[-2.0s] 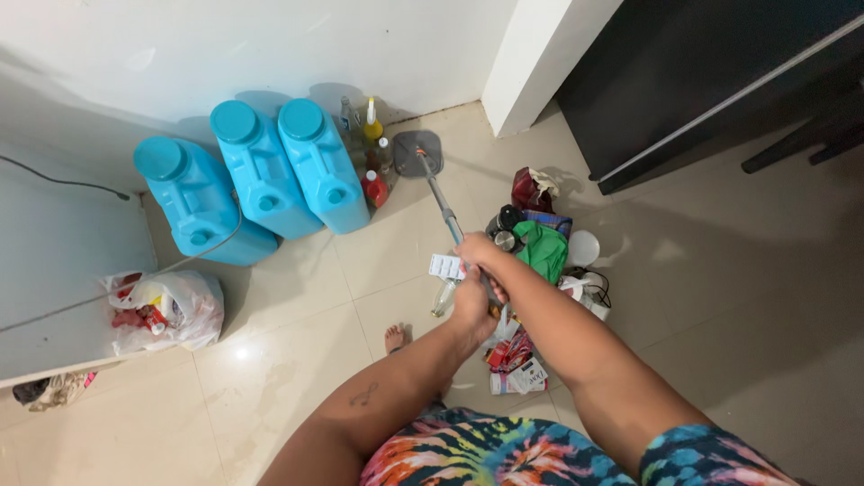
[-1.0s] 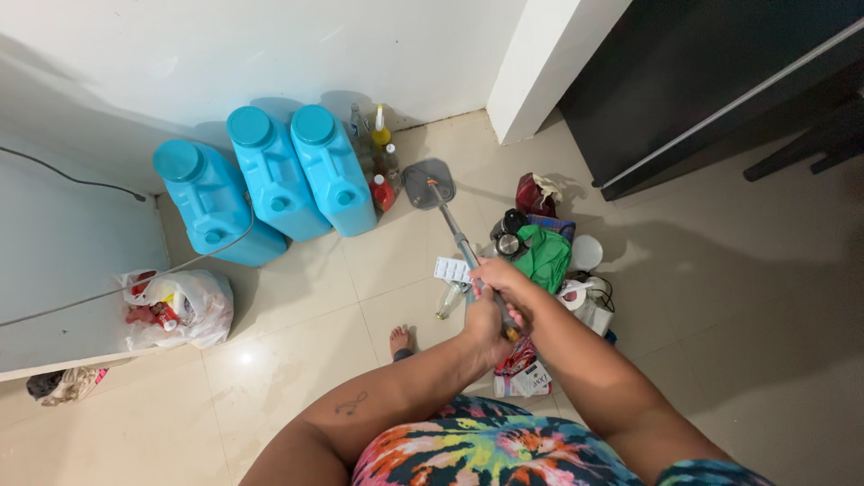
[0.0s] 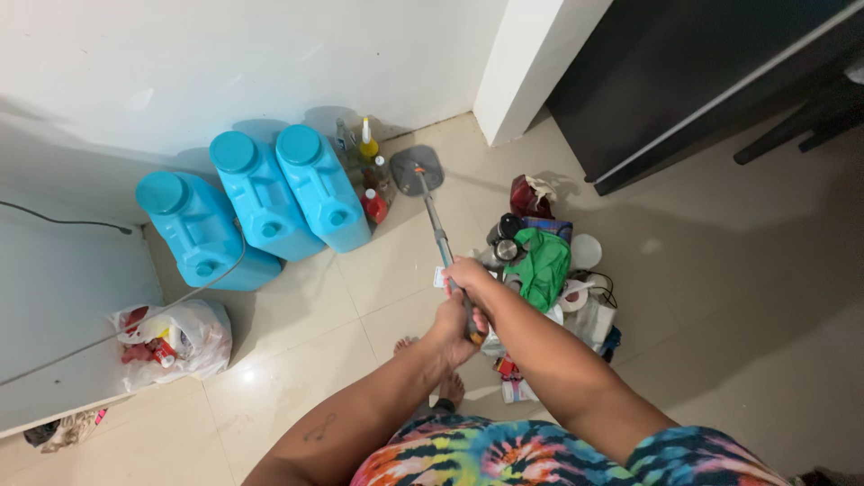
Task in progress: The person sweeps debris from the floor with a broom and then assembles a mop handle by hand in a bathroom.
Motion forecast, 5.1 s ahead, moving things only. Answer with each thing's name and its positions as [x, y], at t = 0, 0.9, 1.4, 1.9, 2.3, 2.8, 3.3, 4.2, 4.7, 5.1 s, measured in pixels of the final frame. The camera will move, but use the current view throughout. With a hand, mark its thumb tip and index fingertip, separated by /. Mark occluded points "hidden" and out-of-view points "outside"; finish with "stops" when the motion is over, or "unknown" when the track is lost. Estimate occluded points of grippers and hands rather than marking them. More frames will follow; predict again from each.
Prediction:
gray flat mop with metal handle: [435, 219] [420, 174] [362, 208] [408, 184] [440, 161] [445, 171] [439, 149] [449, 152] [439, 147] [387, 150]
left hand: [458, 291]/[473, 300] [401, 230]/[397, 237] [287, 254]/[276, 275] [355, 242]/[348, 255] [409, 239]/[402, 247] [428, 266]/[425, 263] [434, 227]/[432, 232] [449, 224]/[445, 223] [433, 214]/[428, 209] [361, 217]/[358, 213]
right hand: [442, 273]/[444, 272] [402, 206]/[397, 210] [328, 245]/[328, 253] [380, 226]/[376, 225] [408, 214]/[397, 211] [425, 227]/[427, 237] [422, 209]/[425, 207] [442, 191]/[446, 197] [431, 178]/[432, 189] [373, 187]/[373, 195]

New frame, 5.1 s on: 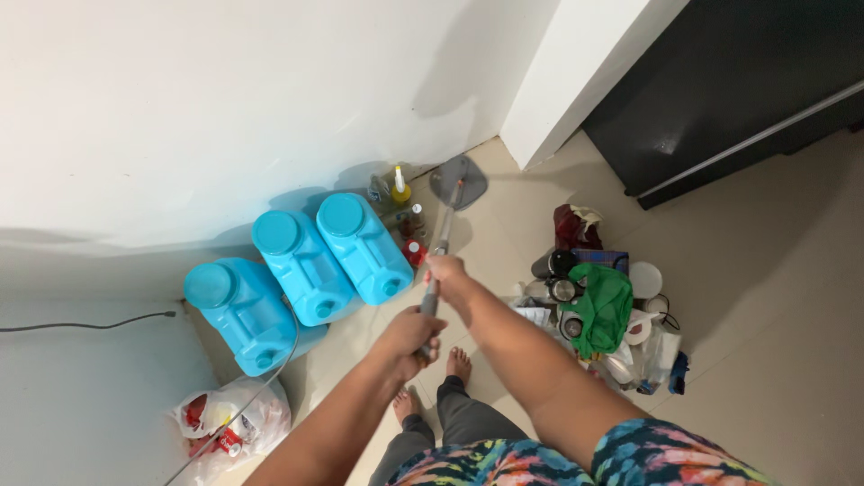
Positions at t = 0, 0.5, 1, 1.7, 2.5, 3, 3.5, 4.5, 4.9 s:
gray flat mop with metal handle: [447, 225] [437, 223] [429, 228] [368, 214] [425, 214] [552, 196] [662, 96] [681, 2] outside
left hand: [445, 322]/[438, 314] [433, 310]/[434, 290] [410, 336]/[405, 306] [300, 270]/[292, 229] [414, 238]/[417, 249] [539, 176]/[556, 184] [650, 116]/[661, 98] [692, 25]/outside outside
right hand: [427, 254]/[427, 262] [422, 243]/[427, 249] [410, 253]/[411, 258] [372, 227]/[366, 230] [429, 229]/[421, 219] [567, 218]/[568, 181] [650, 123]/[657, 82] [699, 1]/outside outside

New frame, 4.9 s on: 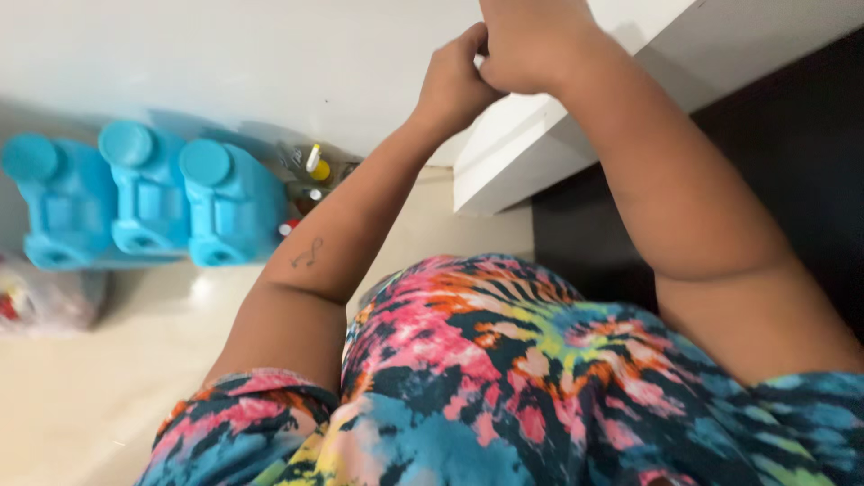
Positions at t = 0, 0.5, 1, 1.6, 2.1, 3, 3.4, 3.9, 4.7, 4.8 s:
gray flat mop with metal handle: [481, 57] [471, 191] [475, 216] [471, 228] [471, 226] [509, 273] [513, 285] [482, 254] [458, 243] [471, 244]
left hand: [512, 80]/[498, 49] [558, 136]/[544, 114] [545, 167]/[542, 163] [559, 197]/[557, 192] [561, 204]/[560, 190] [593, 270]/[565, 260] [582, 270]/[594, 277] [538, 246]/[544, 247] [546, 236]/[550, 235] [563, 234]/[569, 233]
right hand: [497, 59]/[504, 33] [551, 126]/[550, 93] [550, 161]/[547, 155] [565, 197]/[557, 187] [572, 201]/[554, 184] [615, 293]/[606, 273] [619, 323]/[609, 302] [578, 287]/[576, 287] [581, 284]/[567, 272] [596, 287]/[585, 273]

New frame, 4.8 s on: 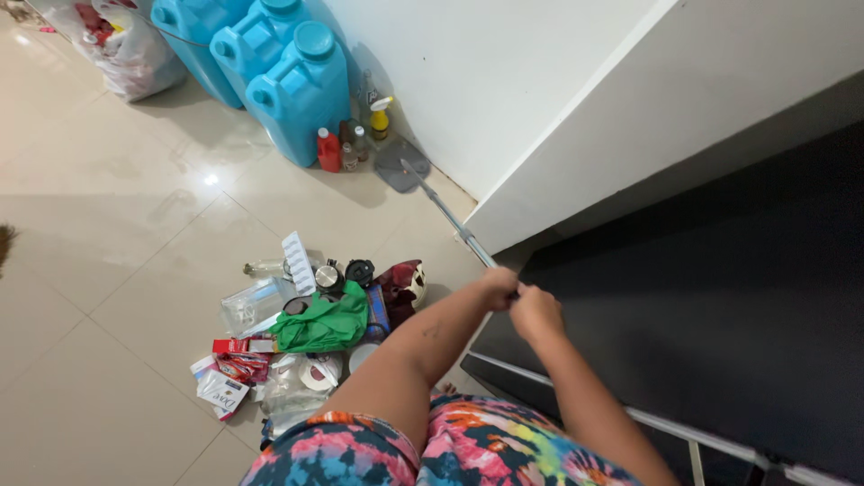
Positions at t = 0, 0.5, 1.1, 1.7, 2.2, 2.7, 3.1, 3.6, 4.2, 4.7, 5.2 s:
gray flat mop with metal handle: [444, 209] [452, 202] [460, 212] [438, 194] [447, 199] [477, 224] [440, 202] [470, 217] [492, 241] [475, 249] [463, 240]
left hand: [523, 275]/[528, 276] [520, 278]/[525, 282] [539, 287]/[534, 285] [498, 270]/[495, 268] [518, 262]/[520, 264] [550, 294]/[531, 293] [495, 273]/[492, 274] [543, 290]/[533, 290] [562, 310]/[543, 314] [534, 328]/[520, 329] [506, 285]/[510, 292]
right hand: [514, 296]/[513, 284] [526, 302]/[521, 289] [544, 302]/[540, 290] [503, 284]/[499, 282] [522, 275]/[519, 273] [548, 323]/[549, 299] [494, 293]/[496, 293] [549, 302]/[550, 300] [560, 345]/[565, 318] [529, 361]/[534, 346] [498, 325]/[508, 307]

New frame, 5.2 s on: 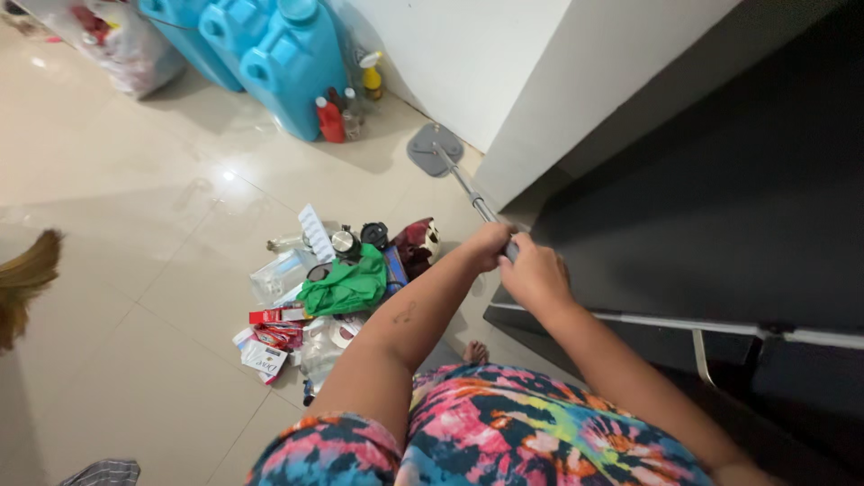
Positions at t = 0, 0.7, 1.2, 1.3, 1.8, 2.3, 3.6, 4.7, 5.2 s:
gray flat mop with metal handle: [462, 184] [407, 164] [413, 165] [416, 174] [431, 191] [381, 166] [274, 242] [193, 157] [210, 157]
left hand: [513, 226]/[518, 233] [372, 129]/[376, 117] [408, 133]/[405, 134] [419, 148]/[416, 147] [429, 175]/[410, 165] [392, 198]/[374, 155] [206, 256]/[206, 213] [83, 175]/[117, 143] [96, 185]/[128, 177]
right hand: [501, 255]/[510, 238] [339, 99]/[355, 108] unknown

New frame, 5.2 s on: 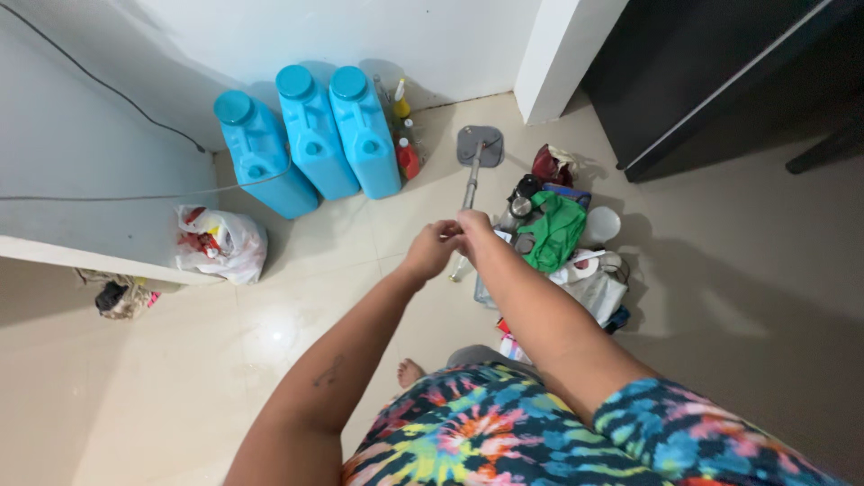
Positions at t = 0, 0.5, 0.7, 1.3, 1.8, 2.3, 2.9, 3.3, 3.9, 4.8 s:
gray flat mop with metal handle: [474, 177] [476, 157] [489, 138] [476, 101] [452, 104] [447, 83] [452, 89] [438, 94] [437, 69] [446, 99]
left hand: [461, 236]/[455, 226] [470, 211]/[467, 199] [491, 185]/[491, 179] [459, 123]/[450, 126] [416, 141]/[421, 148] [426, 103]/[420, 110] [426, 107]/[424, 113] [384, 127]/[388, 130] [381, 74]/[382, 78] [412, 145]/[409, 155]
right hand: [457, 217]/[452, 218] [478, 187]/[477, 194] [494, 170]/[492, 179] [455, 140]/[443, 144] [428, 150]/[409, 153] [433, 122]/[418, 122] [438, 123]/[425, 121] [399, 133]/[381, 132] [386, 102]/[377, 99] [418, 155]/[402, 159]

